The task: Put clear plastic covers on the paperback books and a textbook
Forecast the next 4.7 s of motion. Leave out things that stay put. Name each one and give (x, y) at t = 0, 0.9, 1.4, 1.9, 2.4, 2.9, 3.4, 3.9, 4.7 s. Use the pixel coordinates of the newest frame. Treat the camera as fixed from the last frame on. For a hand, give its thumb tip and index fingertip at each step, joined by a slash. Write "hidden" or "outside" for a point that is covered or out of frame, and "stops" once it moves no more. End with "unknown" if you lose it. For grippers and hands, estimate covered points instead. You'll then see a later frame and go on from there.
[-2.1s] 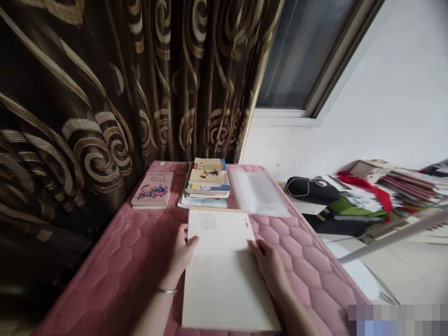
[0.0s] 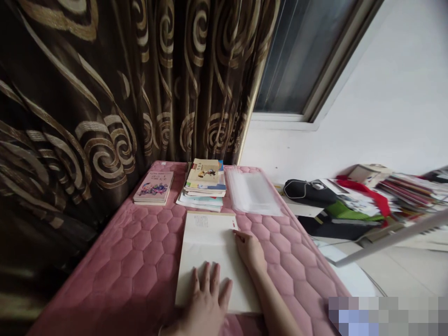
cream paperback book in clear cover: (214, 257) (216, 275) (211, 270) stops
left hand: (227, 320)/(231, 283) (218, 266)/(214, 243) (212, 258)/(209, 242) (204, 244)/(194, 239) (212, 237)/(212, 222) (209, 235)/(211, 221) (198, 231)/(193, 215) (214, 235)/(215, 219) (203, 231)/(195, 217)
right hand: (238, 236)/(234, 233) (240, 246)/(235, 242) (228, 247)/(223, 239) (227, 253)/(228, 244) (218, 245)/(220, 241) (209, 230)/(217, 221) (221, 231)/(233, 222) (221, 231)/(231, 221) (224, 231)/(235, 222)

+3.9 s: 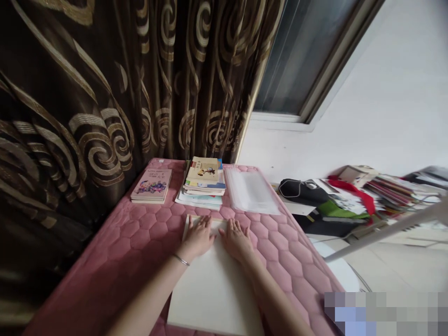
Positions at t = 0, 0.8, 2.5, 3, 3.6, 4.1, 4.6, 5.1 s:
left hand: (214, 234)/(215, 217) (202, 229)/(195, 215) (190, 251)/(187, 239) (190, 251)/(187, 239) (189, 249)/(185, 238) (253, 264)/(241, 242) (252, 262)/(243, 249) (255, 262)/(244, 246)
right hand: (221, 229)/(230, 219) (223, 229)/(234, 220) (186, 227)/(195, 215) (187, 216)/(195, 216) (221, 235)/(216, 237) (243, 241)/(240, 243) (237, 223)/(244, 224) (238, 225)/(246, 223)

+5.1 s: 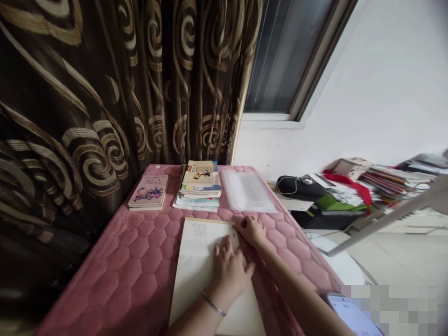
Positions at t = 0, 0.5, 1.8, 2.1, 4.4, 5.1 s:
cream paperback book in clear cover: (209, 271) (209, 271) (213, 270) (209, 261) (186, 248) (187, 249)
left hand: (253, 262)/(242, 247) (254, 262)/(242, 249) (237, 329)/(238, 311) (178, 275)/(184, 275) (176, 236)/(193, 248) (161, 260)/(166, 255)
right hand: (236, 226)/(243, 224) (236, 229)/(245, 228) (216, 223)/(223, 226) unknown

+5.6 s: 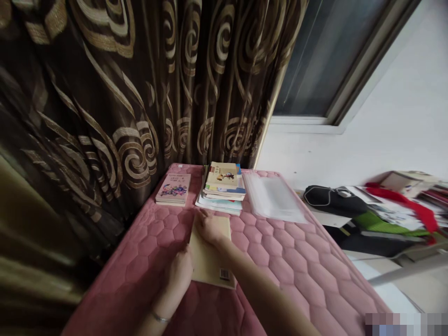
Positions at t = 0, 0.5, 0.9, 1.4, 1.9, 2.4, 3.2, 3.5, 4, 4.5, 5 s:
cream paperback book in clear cover: (211, 249) (223, 246) (236, 249) (236, 248) (236, 248) (236, 248) (236, 248) (236, 248) (235, 246) (214, 234) (231, 239)
left hand: (183, 256)/(188, 252) (195, 252)/(200, 251) (206, 254)/(208, 242) (245, 281)/(254, 263) (243, 281)/(251, 264) (238, 289)/(244, 266) (220, 268)/(223, 245) (220, 269)/(222, 245) (226, 260)/(224, 251) (222, 238)/(219, 243) (218, 239)/(225, 238)
right hand: (199, 221)/(197, 212) (239, 241)/(237, 236) (253, 246)/(249, 240) (253, 263)/(240, 246) (241, 235)/(233, 225) (217, 228)/(210, 220) (245, 276)/(243, 253) (260, 266)/(258, 254) (253, 266)/(251, 267) (212, 262)/(211, 243) (249, 229)/(238, 231)

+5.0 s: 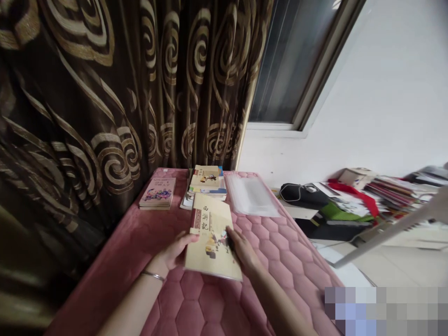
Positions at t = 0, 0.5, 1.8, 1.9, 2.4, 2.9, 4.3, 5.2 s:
cream paperback book in clear cover: (212, 237) (220, 247) stops
left hand: (200, 237)/(207, 236) (199, 246)/(197, 234) (214, 235)/(220, 224) (211, 232)/(215, 220) (207, 232)/(211, 219) (210, 231)/(212, 219) (203, 288)/(212, 270) (207, 289)/(215, 261)
right hand: (228, 226)/(220, 230) (233, 235)/(230, 242) (227, 253)/(223, 239) (227, 254)/(224, 240) (207, 235)/(207, 221) (214, 242)/(218, 227) (206, 264)/(197, 250) (228, 231)/(225, 218)

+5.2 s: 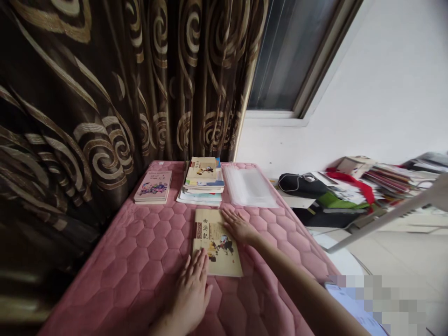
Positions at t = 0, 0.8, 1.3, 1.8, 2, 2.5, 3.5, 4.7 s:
cream paperback book in clear cover: (216, 242) (217, 241) (217, 232) stops
left hand: (203, 282)/(211, 254) (203, 228)/(199, 233) (202, 222)/(201, 227) (201, 226)/(200, 217) (197, 226)/(195, 217) (204, 260)/(196, 224) (205, 259)/(206, 240) (198, 257)/(203, 248)
right hand: (224, 223)/(221, 210) (232, 235)/(225, 229) (230, 231)/(230, 223) (230, 229)/(228, 227) (231, 229)/(229, 226) (235, 248)/(233, 233) (226, 259)/(227, 241) (236, 258)/(230, 248)

